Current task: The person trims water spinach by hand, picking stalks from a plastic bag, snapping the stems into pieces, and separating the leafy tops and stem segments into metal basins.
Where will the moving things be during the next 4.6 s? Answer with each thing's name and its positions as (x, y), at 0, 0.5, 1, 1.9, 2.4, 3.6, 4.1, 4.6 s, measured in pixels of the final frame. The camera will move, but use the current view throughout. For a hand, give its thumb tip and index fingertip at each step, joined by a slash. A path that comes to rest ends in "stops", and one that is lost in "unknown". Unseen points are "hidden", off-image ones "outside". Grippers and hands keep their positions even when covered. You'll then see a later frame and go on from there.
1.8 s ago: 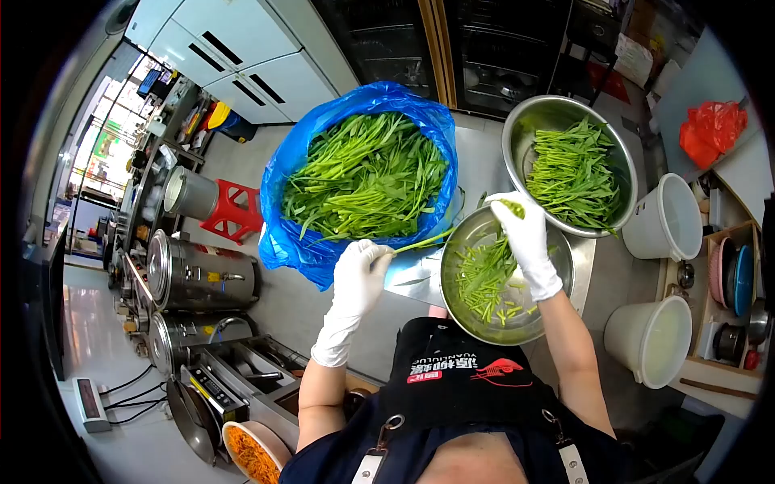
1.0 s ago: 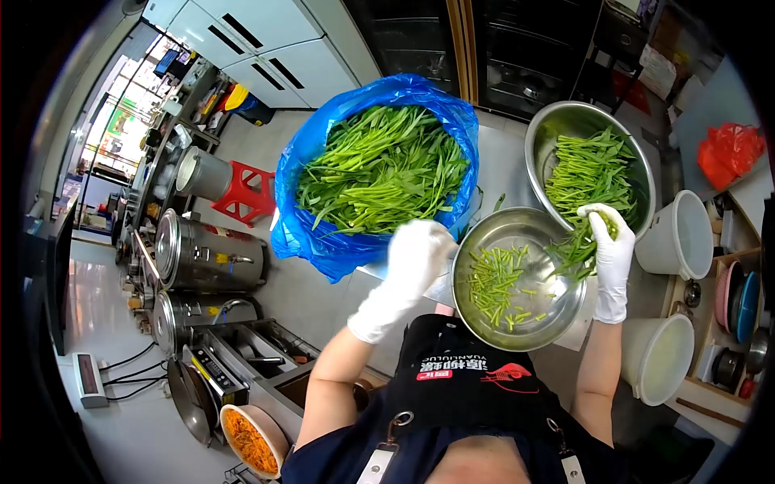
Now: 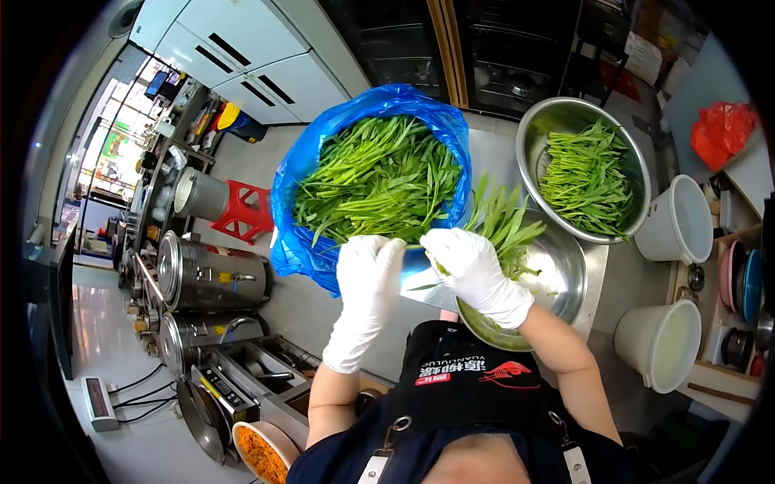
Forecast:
bunch of water spinach tops: (496, 230) (564, 243) (560, 262) (566, 225) (566, 205) (595, 204) (601, 136) (593, 132)
water spinach stalk: hidden hidden hidden (468, 178) (468, 225) hidden hidden hidden
left hand: (398, 253)/(400, 244) (474, 283)/(476, 268) (423, 210)/(420, 211) (440, 219)/(432, 218) (433, 225)/(437, 218) (516, 271)/(522, 268) (498, 291)/(495, 271) (490, 285)/(486, 256)
right hand: (432, 258)/(427, 242) (573, 208)/(567, 204) (571, 236)/(566, 233) (507, 233)/(507, 221) (503, 227)/(500, 218) (596, 177)/(593, 171) (563, 134)/(561, 135) (549, 138)/(553, 114)

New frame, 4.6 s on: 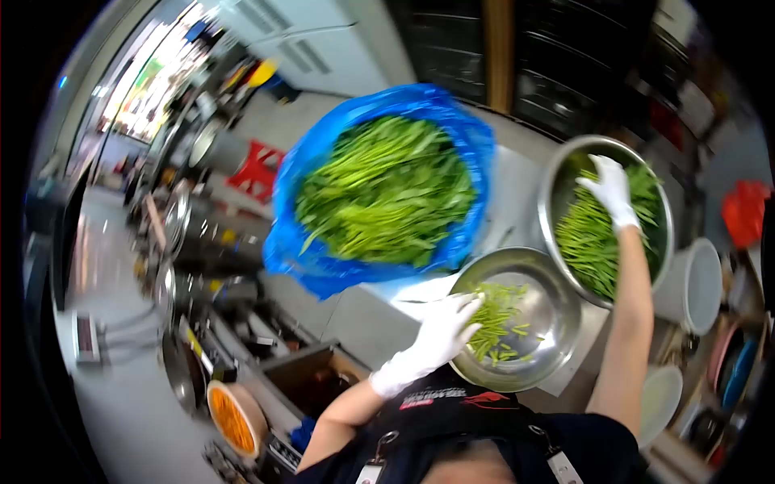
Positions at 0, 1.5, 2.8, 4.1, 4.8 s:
water spinach stalk: hidden hidden hidden (363, 204) (413, 262)
left hand: (477, 328)/(480, 299) (357, 179)/(347, 166) (312, 218)/(315, 208) (286, 247)/(299, 244) (337, 293)/(342, 284)
right hand: (582, 180)/(593, 155) (447, 314)/(447, 305) (466, 320)/(467, 315) (452, 323)/(452, 315) (447, 279)/(438, 273)

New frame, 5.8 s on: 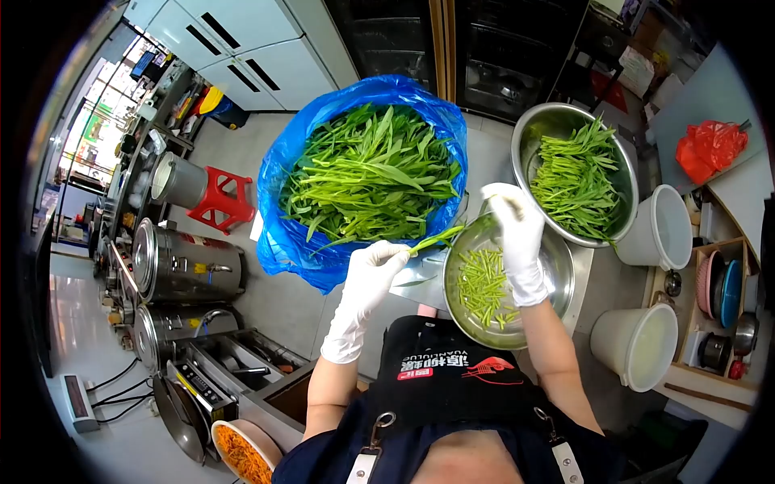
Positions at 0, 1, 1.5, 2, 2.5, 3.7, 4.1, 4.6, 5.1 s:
bunch of water spinach tops: (494, 224) (547, 291) (526, 296) (513, 300) (518, 292) (481, 249) (474, 214) (479, 240) (553, 250)
water spinach stalk: hidden hidden hidden hidden (405, 139) (437, 221) (419, 240) (448, 249) hidden
left hand: (408, 254)/(412, 251) (351, 168)/(360, 153) (313, 169)/(321, 160) (319, 176)/(322, 169) (324, 163)/(324, 154) (396, 242)/(397, 233) (412, 245)/(410, 240) (442, 256)/(446, 254) (479, 277)/(481, 257)
right hand: (493, 201)/(488, 198) (550, 241)/(545, 232) (519, 248)/(512, 249) (502, 257)/(492, 254) (502, 253)/(498, 246) (481, 205)/(474, 205) (432, 248)/(426, 234) (450, 255)/(451, 244) (548, 245)/(545, 243)

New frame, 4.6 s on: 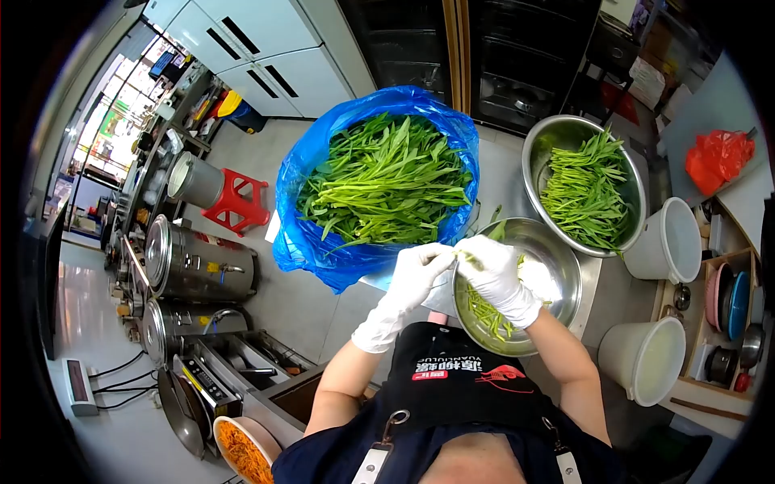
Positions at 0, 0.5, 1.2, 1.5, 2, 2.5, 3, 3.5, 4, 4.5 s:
bunch of water spinach tops: (487, 244) (559, 257) (513, 272) (496, 263) (501, 228) (508, 223) (491, 248) (515, 249) (576, 266) (552, 278)
water spinach stalk: hidden hidden (382, 194) (415, 195) (465, 195) (460, 183) (468, 191) (476, 257) hidden hidden
left hand: (451, 260)/(455, 258) (487, 282)/(489, 262) (328, 214)/(331, 203) (369, 233)/(367, 225) (422, 237)/(424, 242) (434, 230)/(448, 229) (444, 233)/(446, 225) (466, 262)/(468, 254) (429, 232)/(428, 224) (332, 183)/(333, 174)
right hand: (459, 258)/(460, 248) (553, 251)/(551, 249) (505, 231)/(503, 232) (480, 229)/(481, 219) (451, 250)/(441, 226) (452, 250)/(445, 227) (469, 247)/(469, 236) (474, 261)/(475, 250) (595, 232)/(592, 231) (556, 245)/(552, 245)

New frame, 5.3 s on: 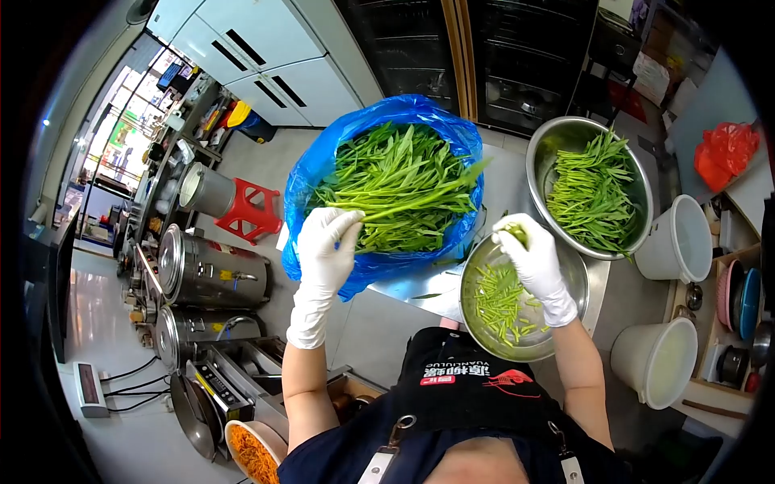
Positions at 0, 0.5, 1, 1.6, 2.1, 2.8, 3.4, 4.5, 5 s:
bunch of water spinach tops: (511, 260) (477, 264) (486, 274) (567, 260) (568, 277) (551, 287) (529, 281) (511, 243) (501, 252)
water spinach stalk: (421, 200) (438, 239) (460, 235) hidden hidden hidden hidden hidden hidden
water spinach stalks: hidden hidden hidden hidden hidden (389, 195) (415, 212) (432, 265) (424, 274)
left hand: (358, 225)/(359, 216) (420, 237)/(420, 232) (452, 229)/(453, 224) (483, 281)/(488, 264) (465, 276)/(480, 257) (338, 206)/(339, 197) (339, 227)/(339, 217) (370, 270)/(394, 252) (378, 277)/(404, 260)
right hand: (499, 236)/(498, 230) (450, 235)/(447, 235) (467, 236)/(463, 245) (576, 220)/(571, 225) (584, 233)/(581, 234) (552, 253)/(546, 252) (522, 247)/(519, 248) (464, 263)/(459, 252) (447, 268)/(442, 260)

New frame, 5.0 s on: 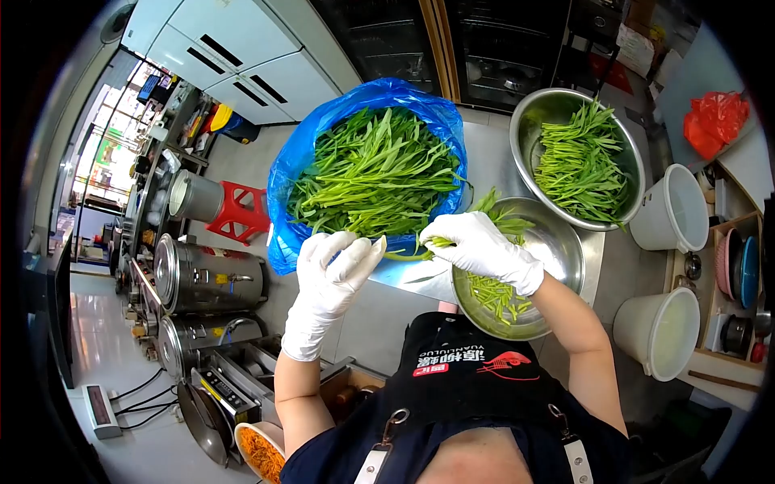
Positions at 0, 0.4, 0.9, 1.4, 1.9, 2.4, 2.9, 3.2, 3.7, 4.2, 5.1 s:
bunch of water spinach tops: (487, 227) (489, 216) (514, 219) (509, 213) (493, 245) (509, 214) (474, 263) (553, 229) (537, 261) (485, 250) (459, 198)
water spinach stalks: (407, 257) (405, 225) (410, 217) (411, 223) (444, 218) (451, 217) (453, 240) hidden hidden hidden hidden
water spinach stalk: hidden hidden hidden hidden hidden hidden hidden hidden (362, 176) (374, 181) (395, 201)
left hand: (360, 263)/(383, 243) (346, 229)/(348, 216) (352, 228)/(350, 220) (368, 235)/(367, 233) (408, 239)/(403, 235) (422, 234)/(423, 223) (447, 242)/(454, 240) (478, 273)/(480, 256) (320, 180)/(317, 172) (327, 190)/(327, 188) (388, 204)/(384, 201)
right hand: (431, 249)/(426, 240) (475, 207)/(472, 200) (468, 228)/(464, 219) (452, 227)/(448, 216) (479, 210)/(476, 211) (483, 195)/(481, 186) (461, 243)/(458, 233) (571, 198)/(567, 196) (568, 213)/(563, 210) (467, 211)/(457, 209) (399, 205)/(402, 198)

